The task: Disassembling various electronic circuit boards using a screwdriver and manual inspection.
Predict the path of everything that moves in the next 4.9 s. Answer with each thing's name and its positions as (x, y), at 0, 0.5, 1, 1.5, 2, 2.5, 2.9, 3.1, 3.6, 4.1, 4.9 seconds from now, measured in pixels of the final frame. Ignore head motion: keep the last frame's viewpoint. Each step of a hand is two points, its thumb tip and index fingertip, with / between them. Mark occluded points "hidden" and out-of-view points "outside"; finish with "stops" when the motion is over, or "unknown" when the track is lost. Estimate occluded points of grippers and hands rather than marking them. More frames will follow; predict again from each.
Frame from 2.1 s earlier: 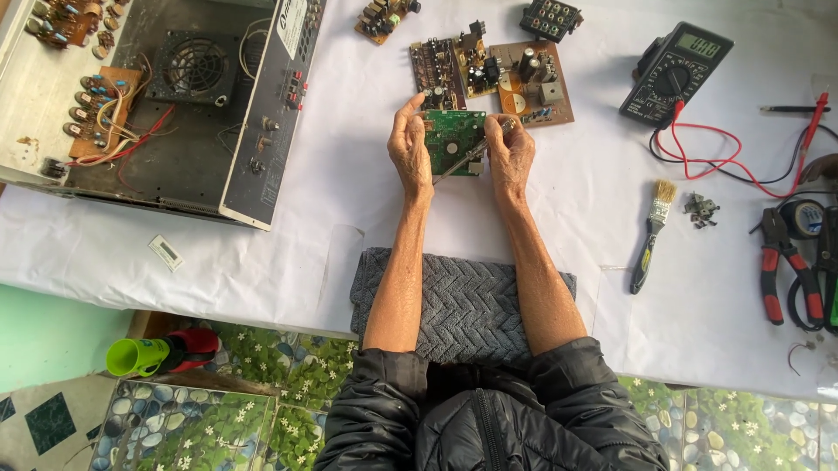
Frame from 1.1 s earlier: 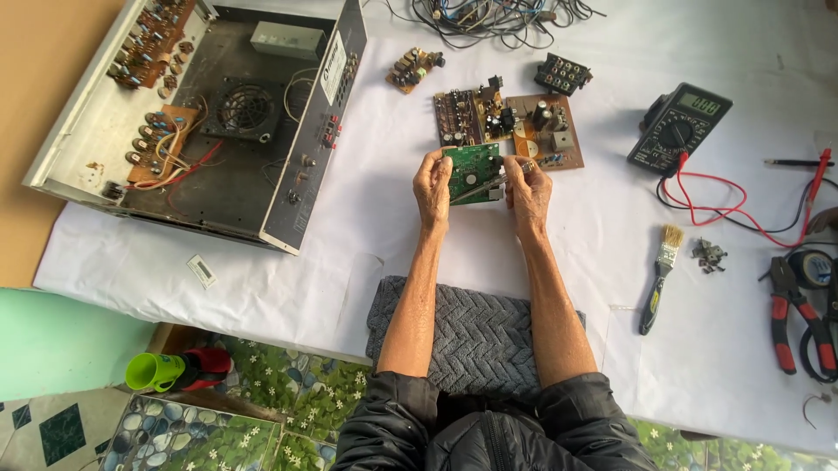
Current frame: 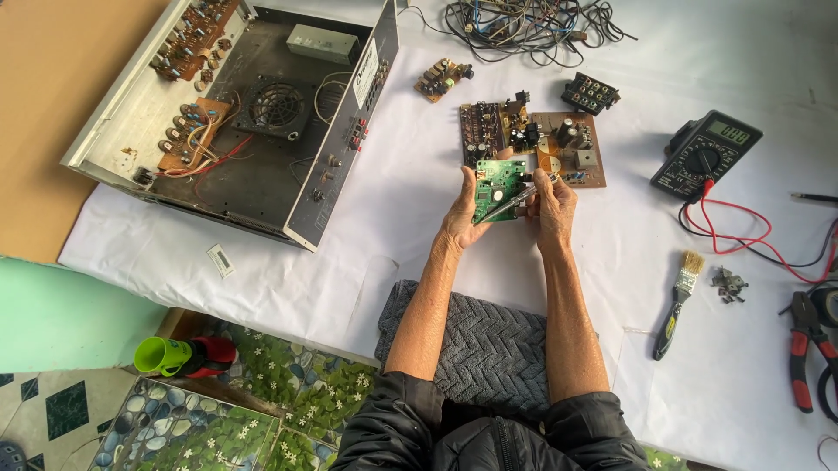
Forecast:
green circuit board: (501, 190) (500, 191) (488, 185) (487, 183) (481, 182) (478, 181) (475, 180) (476, 179) (473, 178) stops
clear-handled tester screwdriver: (519, 199) (523, 194) (530, 179) (527, 172) (526, 175) (530, 175) (536, 180) (534, 181) (524, 184) (520, 185) (517, 187)
left hand: (460, 165)/(512, 150) (464, 163)/(510, 149) (447, 160)/(492, 141) (452, 158)/(491, 138) (448, 156)/(486, 139) (444, 156)/(483, 138) (439, 157)/(478, 137) (438, 156)/(477, 135) (433, 156)/(473, 135) stops
right hand: (537, 167)/(531, 179) (543, 165)/(534, 175) (565, 167)/(551, 175) (561, 166)/(547, 170) (562, 167)/(548, 173) (565, 168)/(554, 174) (570, 168)/(558, 178) (564, 167)/(553, 178) (556, 167)/(545, 180) (549, 168)/(538, 182) (543, 169)/(535, 182)

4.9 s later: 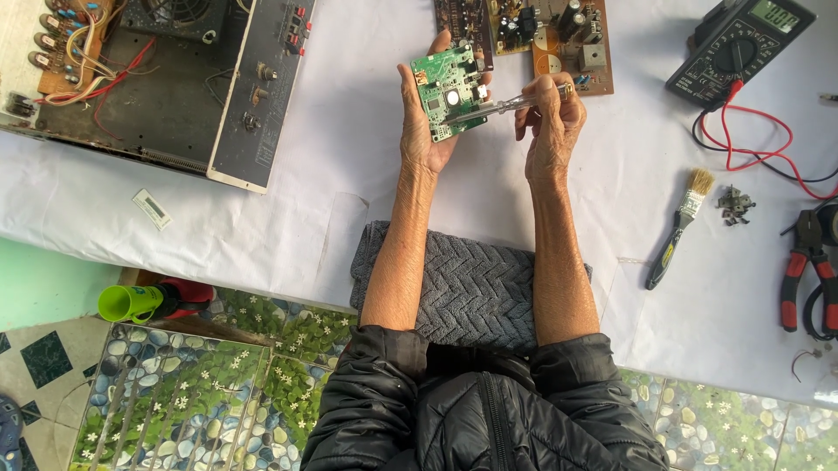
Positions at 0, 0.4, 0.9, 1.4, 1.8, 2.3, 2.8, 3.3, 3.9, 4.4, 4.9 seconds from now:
clear-handled tester screwdriver: (509, 105) (509, 104) (532, 94) (537, 90) (534, 91) (544, 88) (540, 90) (531, 95) (543, 96) (554, 89) (536, 86)
left hand: (400, 64)/(448, 33) (400, 64)/(447, 34) (400, 63)/(448, 33) (405, 62)/(453, 34) (407, 62)/(455, 34) (408, 61)/(455, 33) (409, 60)/(457, 33) (422, 54)/(467, 33) (427, 55)/(471, 35) (408, 59)/(455, 32) (416, 61)/(469, 34)
right hand: (545, 78)/(533, 97) (543, 78)/(532, 96) (573, 77)/(559, 93) (576, 78)/(560, 89) (572, 77)/(557, 90) (582, 79)/(567, 91) (573, 81)/(561, 93) (553, 91)/(541, 93) (578, 88)/(559, 100) (591, 85)/(570, 93) (540, 84)/(544, 78)

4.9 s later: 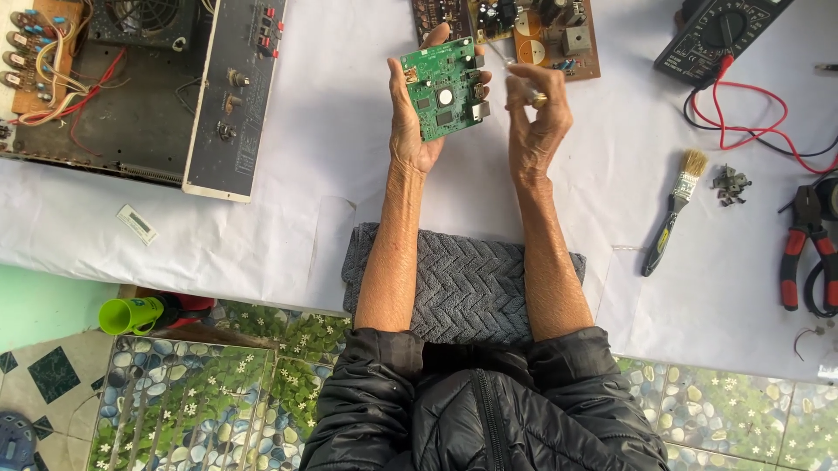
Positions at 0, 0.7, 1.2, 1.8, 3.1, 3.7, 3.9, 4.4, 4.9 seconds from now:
clear-handled tester screwdriver: (519, 76) (538, 83) (539, 78) (538, 79) (539, 73) (531, 71) (531, 71) (523, 73) (533, 73)
right hand: (523, 73)/(527, 67) (579, 67)/(556, 85) (573, 67)/(552, 80) (572, 68)/(553, 80) (578, 65)/(560, 76) (564, 64)/(546, 74) stops

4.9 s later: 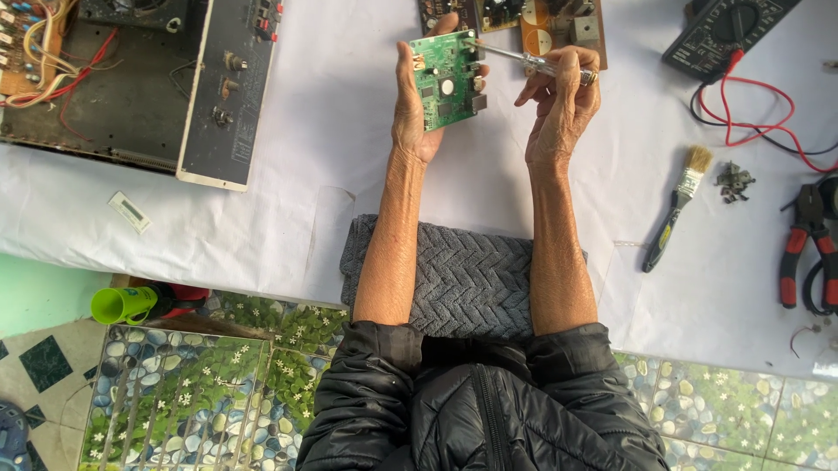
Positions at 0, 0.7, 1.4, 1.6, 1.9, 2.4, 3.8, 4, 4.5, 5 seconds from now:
green circuit board: (444, 80) (444, 72) (436, 73) (436, 75) (429, 78) (443, 78) (446, 80) (449, 78) (440, 78) (424, 73)
clear-handled tester screwdriver: (534, 62) (615, 136) (606, 138) stops
small paintbrush: (677, 207) (677, 207) (687, 196) (648, 171) (609, 154) (567, 99) (494, 103) (505, 129) (614, 160) (648, 196)
left hand: (396, 41)/(450, 15) (395, 42)/(448, 13) (394, 39)/(446, 14) (394, 39)/(447, 13) (391, 41)/(442, 16) (397, 43)/(451, 11) (396, 43)/(453, 16) (404, 41)/(461, 20) (386, 42)/(444, 16) (368, 49)/(418, 15)
right hand: (568, 51)/(553, 62) (574, 180)/(598, 150) (688, 233)/(701, 201) (650, 202)/(648, 177) (627, 159)/(644, 135) (564, 107)/(558, 97) (498, 134)/(491, 128) (525, 121)/(515, 120) (614, 186)/(609, 177) (687, 281)/(636, 216)

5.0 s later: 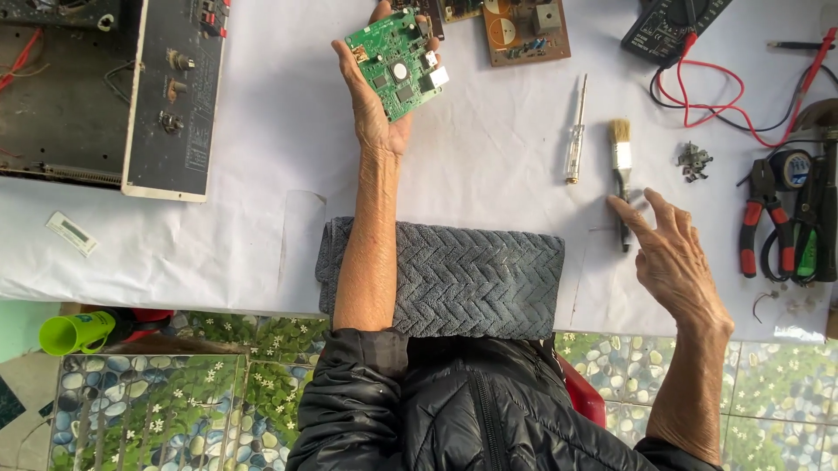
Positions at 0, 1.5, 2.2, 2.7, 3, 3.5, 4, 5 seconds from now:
green circuit board: (394, 64) (329, 3) outside stops
yellow circuit board with black connectors: (460, 7) (460, 7) (460, 7) (460, 7) (460, 7) (460, 7) (460, 7) outside
dark brown circuit board: (419, 9) (419, 9) (419, 9) (419, 9) (419, 9) (419, 9) (419, 9) outside
left hand: (333, 39)/(384, 2) outside (367, 6)/outside (384, 27)/(381, 3) (393, 24)/(395, 1) (388, 24)/outside (412, 30)/outside (404, 36)/outside
right hand: (663, 262)/(612, 201) (429, 65)/(417, 95) (424, 62)/(411, 84) (422, 66)/(412, 90) (425, 66)/(415, 85) (537, 43)/(546, 19) outside outside

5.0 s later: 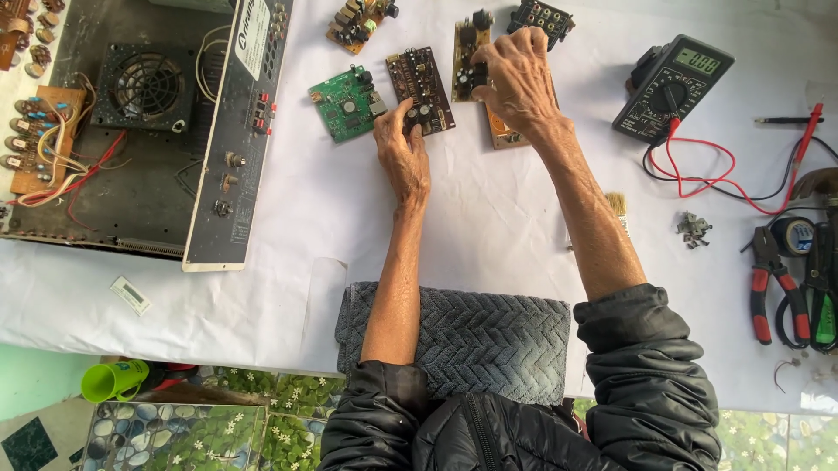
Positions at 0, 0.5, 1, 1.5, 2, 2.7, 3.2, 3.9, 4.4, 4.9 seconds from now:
clear-handled tester screwdriver: (578, 208) (578, 208) (578, 208) (576, 203) (546, 126) (487, 132) (477, 134) (511, 129) (520, 128) (526, 128)
yellow circuit board with black connectors: (471, 58) (471, 59) (433, 135) (425, 135) (423, 134) (434, 135) (428, 133) (424, 128) (444, 123) (451, 121)
dark brown circuit board: (420, 92) (425, 72) (432, 77) stops
left hand: (414, 130)/(409, 100) (428, 116)/(421, 82) (396, 116)/(449, 116) (397, 119)/(444, 118) (395, 118)/(433, 117) (402, 115)/(445, 120) (397, 115)/(437, 115) (393, 117)/(428, 109) (420, 124)/(435, 103) (434, 127)/(446, 102)
right hand: (479, 90)/(478, 56) (477, 101)/(480, 73) (561, 174)/(559, 162) (591, 232)/(598, 201) (585, 110)/(579, 107) (507, 116)/(504, 118) (507, 115)/(499, 120) (545, 109)/(528, 124) (555, 109)/(540, 123) (554, 107)/(540, 122)

